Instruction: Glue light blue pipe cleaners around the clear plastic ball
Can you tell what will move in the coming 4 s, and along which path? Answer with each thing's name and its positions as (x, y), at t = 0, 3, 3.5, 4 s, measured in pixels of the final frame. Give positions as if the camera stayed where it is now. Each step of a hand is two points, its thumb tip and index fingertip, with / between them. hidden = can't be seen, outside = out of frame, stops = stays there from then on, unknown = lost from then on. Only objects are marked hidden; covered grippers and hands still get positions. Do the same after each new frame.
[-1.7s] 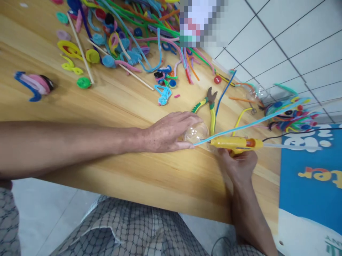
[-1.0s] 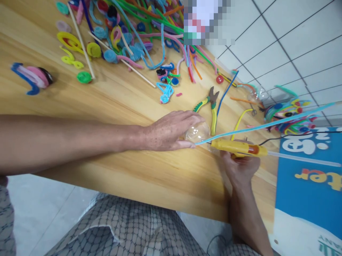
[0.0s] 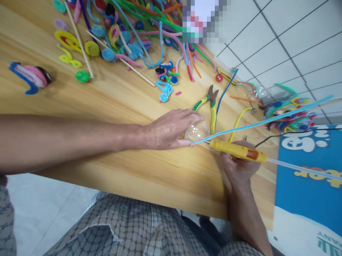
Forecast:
clear plastic ball: (197, 130) (198, 131) (194, 132) (190, 130)
long light blue pipe cleaner: (259, 124) (259, 128) (242, 131) (233, 124)
yellow hot glue gun: (238, 151) hidden (258, 142) (269, 147)
left hand: (194, 144)/(206, 125) (192, 144)/(205, 126) (189, 143)/(204, 124) (188, 139)/(197, 121)

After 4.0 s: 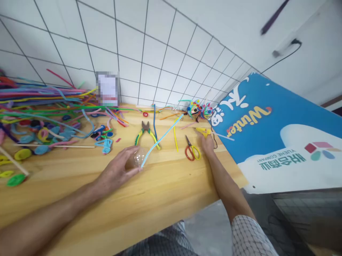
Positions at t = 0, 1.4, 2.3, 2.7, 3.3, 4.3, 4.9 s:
right hand: (199, 134)/(204, 132) (139, 159)/(142, 158) (141, 155)/(145, 155) stops

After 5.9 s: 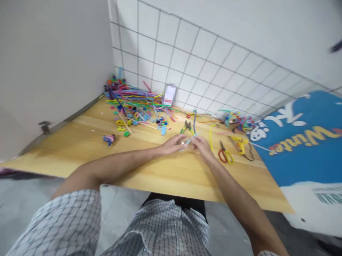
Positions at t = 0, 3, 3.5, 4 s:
long light blue pipe cleaner: (197, 134) hidden hidden (185, 130)
purple tassel keychain: hidden (340, 54) outside (269, 83)
right hand: (187, 138)/(190, 142) outside outside (261, 83)/(263, 85)

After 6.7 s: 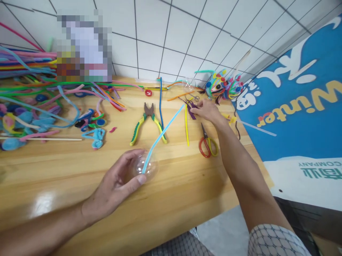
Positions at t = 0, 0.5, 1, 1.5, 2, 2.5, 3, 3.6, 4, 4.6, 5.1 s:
clear plastic ball: (145, 166) (144, 164) (144, 166) (142, 175) (149, 160) (144, 164) (145, 163) (146, 174) (147, 172) (147, 172) (142, 162)
long light blue pipe cleaner: (161, 134) (165, 134) (163, 138) (163, 140) (147, 134) (145, 133) (160, 141) (165, 152) (168, 152) (177, 144) (172, 132)
purple tassel keychain: (191, 109) (197, 100) (192, 104) stops
left hand: (145, 175)/(144, 154) (145, 172)/(143, 153) (150, 171)/(148, 150) unknown
right hand: (191, 111)/(196, 107) (198, 99)/(195, 98) (155, 171)/(154, 162) (146, 169)/(154, 158) (141, 174)/(142, 145) (134, 178)/(141, 149) (154, 167)/(150, 151) (151, 169)/(154, 161) (153, 166)/(157, 159) (152, 166)/(156, 157) (145, 157)/(152, 150)

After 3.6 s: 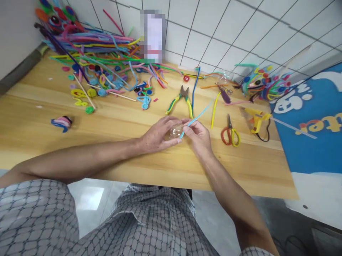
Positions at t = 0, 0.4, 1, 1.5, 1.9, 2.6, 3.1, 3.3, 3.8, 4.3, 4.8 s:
clear plastic ball: (176, 132) (177, 132) (177, 131) (176, 123) (175, 123) (176, 123) (177, 124) (177, 124) (175, 125) stops
long light blue pipe cleaner: (194, 119) (197, 120) (207, 115) (206, 103) (203, 106) (203, 108) (191, 113) (192, 110) (197, 105) (195, 109) (200, 108)
left hand: (180, 142)/(184, 125) (180, 150)/(187, 124) (178, 144)/(187, 121) (180, 130)/(184, 114) (178, 131)/(186, 113) (178, 133)/(186, 115) (178, 136)/(185, 112) (178, 137)/(186, 112) (178, 138)/(183, 114) (179, 141)/(185, 115) (179, 142)/(186, 115)
right hand: (182, 127)/(183, 126) (184, 127)/(185, 127) (184, 124)/(185, 124) (180, 117)/(184, 118) (181, 118)/(183, 121) (182, 118)/(184, 119) (182, 119)/(184, 117) (181, 120)/(184, 118) (174, 127)/(181, 121) (180, 120)/(183, 121) (180, 119)/(183, 119)

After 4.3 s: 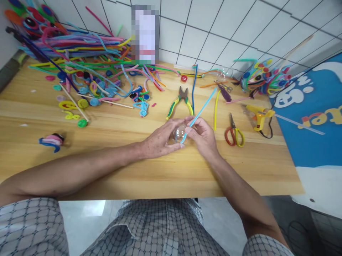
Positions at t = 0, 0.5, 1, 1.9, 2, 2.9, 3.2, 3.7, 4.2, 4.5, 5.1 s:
long light blue pipe cleaner: (199, 114) (205, 113) (206, 114) (196, 117) (197, 116) (194, 116) (199, 123) (206, 125) (212, 123) (218, 120) (215, 121)
yellow hot glue gun: (261, 116) (261, 116) (261, 116) (261, 116) (261, 116) (261, 116) (261, 116) (247, 118) (232, 120) (224, 121) (224, 127)
left hand: (184, 148)/(188, 121) (183, 150)/(189, 121) (184, 149)/(189, 122) (182, 151)/(180, 118) (184, 149)/(181, 120) (182, 148)/(187, 122) (182, 145)/(187, 123) (181, 141)/(185, 123) (182, 140)/(185, 119) stops
right hand: (184, 128)/(187, 127) (185, 127)/(187, 125) (186, 128)/(188, 127) (184, 129)/(187, 128) (183, 131)/(186, 129) (182, 134)/(187, 130) (193, 128)/(196, 122) unknown

